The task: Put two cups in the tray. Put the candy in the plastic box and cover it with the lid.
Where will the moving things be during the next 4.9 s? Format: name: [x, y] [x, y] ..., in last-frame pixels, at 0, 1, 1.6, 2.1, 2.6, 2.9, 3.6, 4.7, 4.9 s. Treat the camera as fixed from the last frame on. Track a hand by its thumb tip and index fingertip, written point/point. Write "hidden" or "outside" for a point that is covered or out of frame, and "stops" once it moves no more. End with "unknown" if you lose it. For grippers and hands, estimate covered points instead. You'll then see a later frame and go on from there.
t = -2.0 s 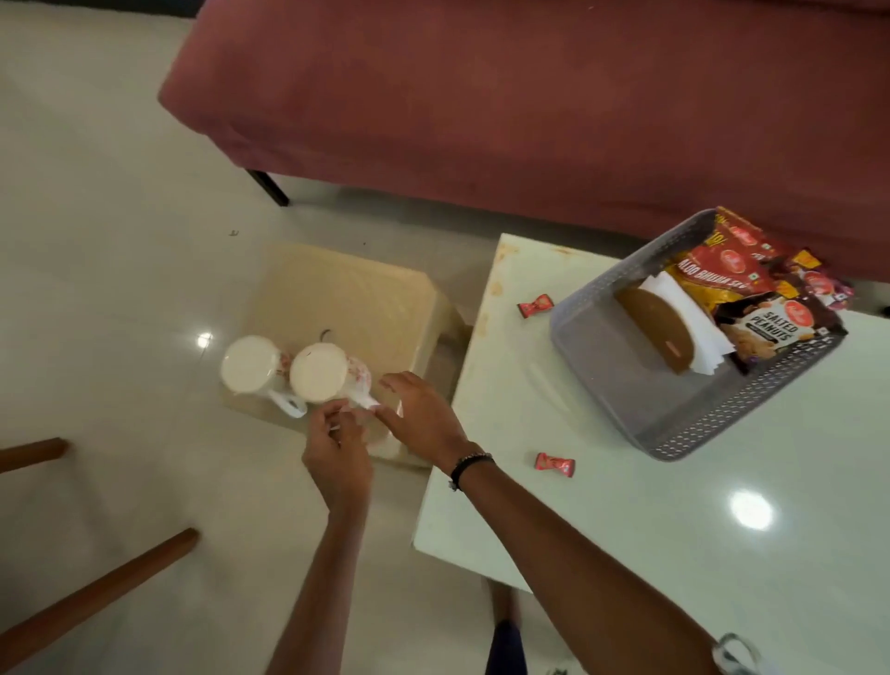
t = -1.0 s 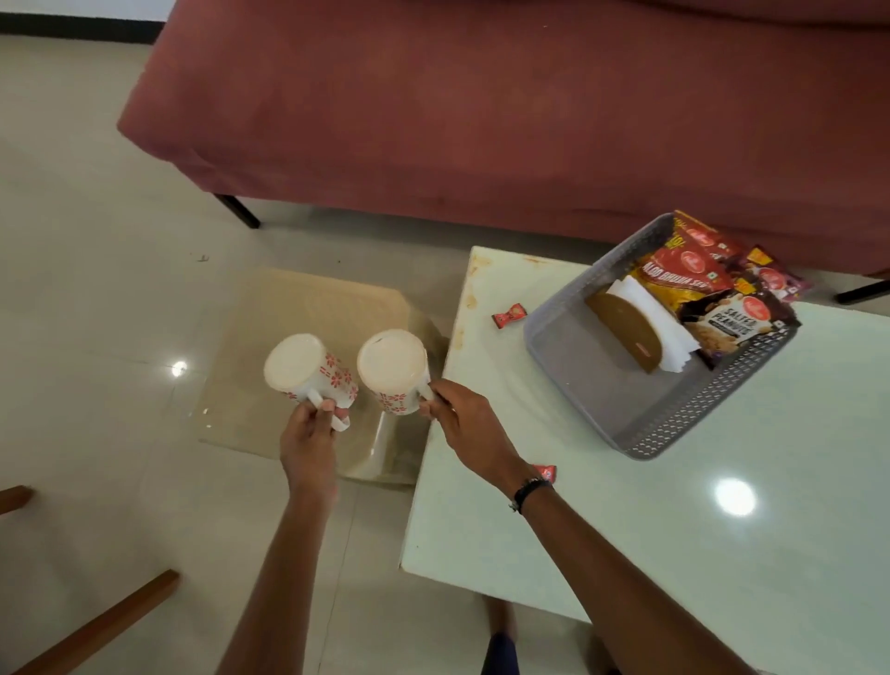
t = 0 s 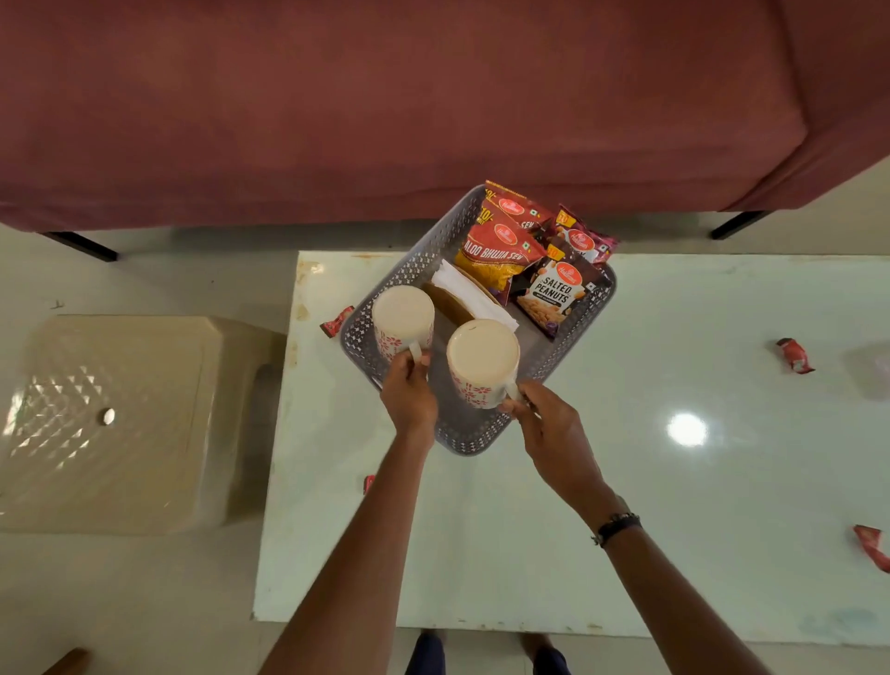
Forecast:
white mug with red flowers: [403, 323] [397, 327] [543, 381] stops
white mug with red flowers: [484, 362] [462, 364] [561, 467] stops
gray perforated plastic tray: [477, 317] [477, 317] [477, 317] [480, 318] [496, 326] [556, 375] [614, 434] [634, 440] [634, 439]
left hand: [426, 354]/[430, 351] [412, 382]/[419, 366] [407, 386]/[411, 367] [411, 416]/[388, 396] [399, 407]/[400, 405] [415, 422]/[418, 411] [471, 434]/[478, 423] [498, 447]/[500, 432] [498, 447]/[500, 435]
right hand: [509, 398]/[509, 400] [467, 395]/[479, 393] [572, 275]/[563, 295] [587, 217]/[578, 234] [592, 244]/[584, 245] [701, 335]/[676, 331] [771, 457]/[743, 436] [787, 456]/[762, 443] [789, 449]/[760, 438]

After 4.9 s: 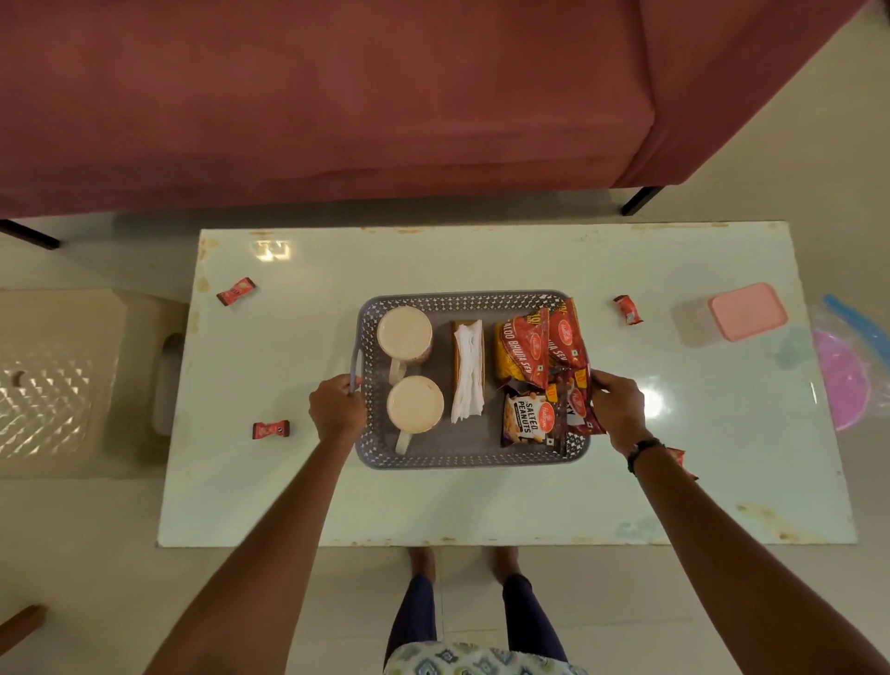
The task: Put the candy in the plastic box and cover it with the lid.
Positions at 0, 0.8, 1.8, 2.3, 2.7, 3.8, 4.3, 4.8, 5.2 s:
clear plastic box: [731, 317] [731, 317] [682, 324] [703, 352] [706, 360] [688, 362] stops
pink rectangular lid: [747, 312] [747, 312] [713, 318] [745, 358] [755, 371] [753, 370] [741, 369] stops
red wrapped candy: [679, 461] [679, 461] [679, 461] [679, 461] [679, 461] [679, 461] [679, 461] [674, 456] [680, 433]
left hand: [352, 389]/[359, 380] [393, 385]/[385, 356] [728, 349]/[699, 320] [795, 324]/[745, 320] [774, 318]/[738, 332] [686, 369]/[667, 339] [686, 389]/[661, 377] [651, 452]/[640, 441] [655, 412]/[645, 403]
right hand: [593, 383]/[578, 377] [626, 375]/[623, 362] [732, 346]/[725, 290] [761, 353]/[756, 320] [775, 352]/[757, 339] [784, 368]/[772, 360] [752, 425]/[754, 407] [678, 465]/[676, 452] [662, 317]/[654, 303]

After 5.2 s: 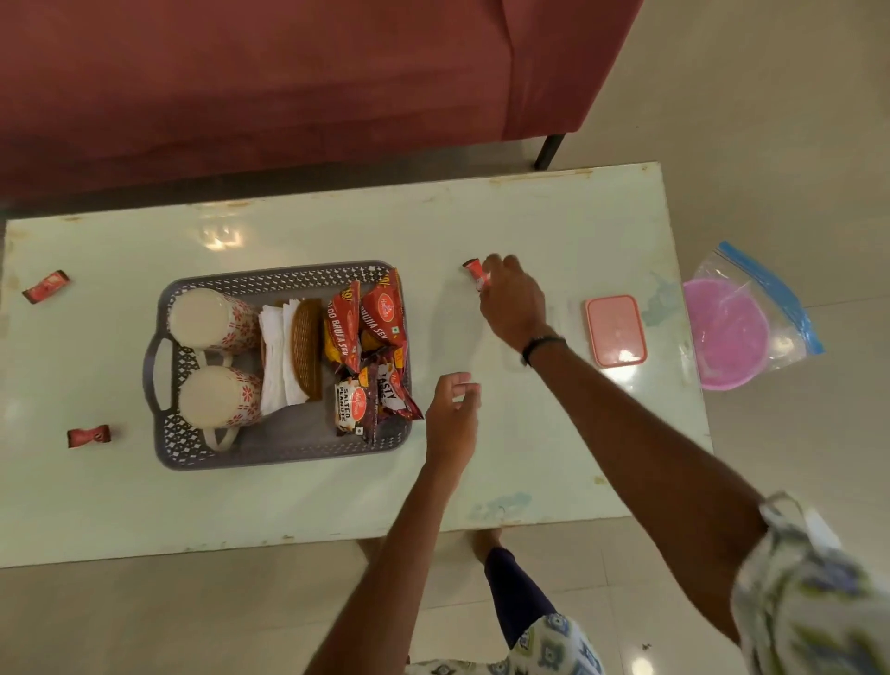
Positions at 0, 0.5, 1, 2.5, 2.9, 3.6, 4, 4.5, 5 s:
red wrapped candy: [46, 287] [46, 287] [46, 287] [46, 287] [35, 294] [147, 352] [408, 323] [603, 347] [568, 320]
red wrapped candy: [89, 436] [89, 436] [89, 436] [104, 424] [69, 436] [101, 374] [334, 328] [449, 315] [542, 305]
red wrapped candy: [531, 406] [536, 375] [541, 345] stops
red wrapped candy: [476, 271] [512, 287] [546, 327] stops
left hand: [475, 387]/[474, 377] [483, 372]/[483, 361] [515, 358]/[512, 347] [83, 425]/[83, 424] [54, 429]/[68, 423] [90, 372]/[107, 372] [343, 334]/[351, 334] [552, 323]/[540, 316] [529, 346]/[532, 337]
right hand: [492, 280]/[488, 265] [502, 295]/[509, 288] [556, 333]/[564, 315] [58, 331]/[50, 323] [56, 296]/[21, 279] [107, 356]/[115, 358] [391, 332]/[390, 322] [598, 353]/[590, 353] [606, 343]/[623, 328]

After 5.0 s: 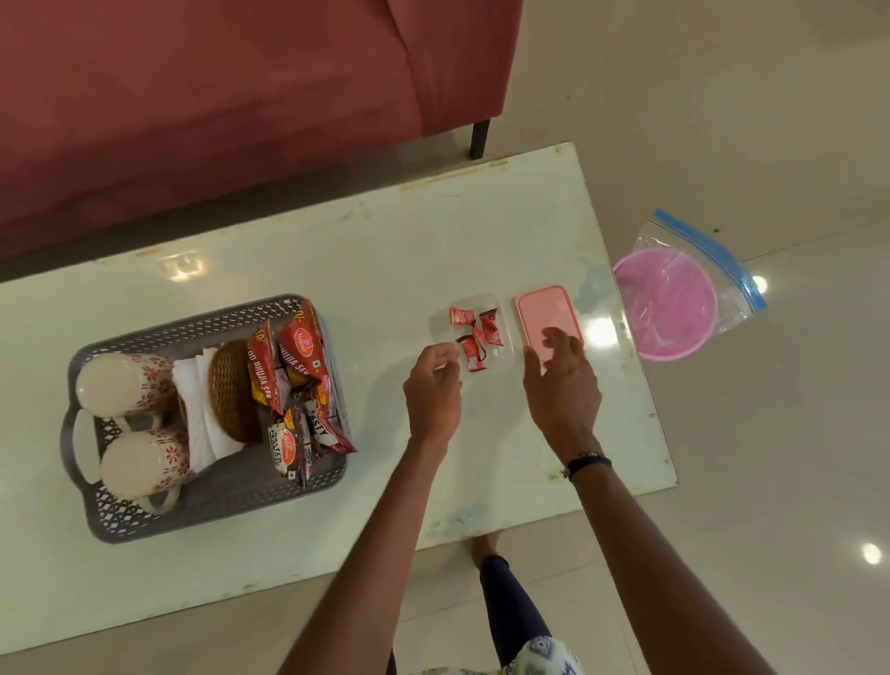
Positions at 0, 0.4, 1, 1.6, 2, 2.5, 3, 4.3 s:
clear plastic box: [478, 333] [476, 334] [477, 341] [475, 339] [475, 337] [472, 353] [387, 366] [398, 359]
pink rectangular lid: [548, 319] [547, 312] [484, 328] [479, 324] [478, 323] [474, 347] [387, 361] [398, 355]
left hand: [452, 361]/[456, 350] [457, 357]/[450, 330] [456, 357]/[457, 320] [455, 352]/[451, 334] [449, 348]/[453, 338] [446, 369]/[443, 355] [386, 406]/[349, 371] [216, 548]/[231, 517]
right hand: [529, 345]/[547, 327] [526, 344]/[572, 321] [471, 351]/[488, 328] [458, 331]/[497, 296] [459, 329]/[491, 289] [492, 357]/[509, 325] [410, 382]/[407, 365] [391, 384]/[402, 360]

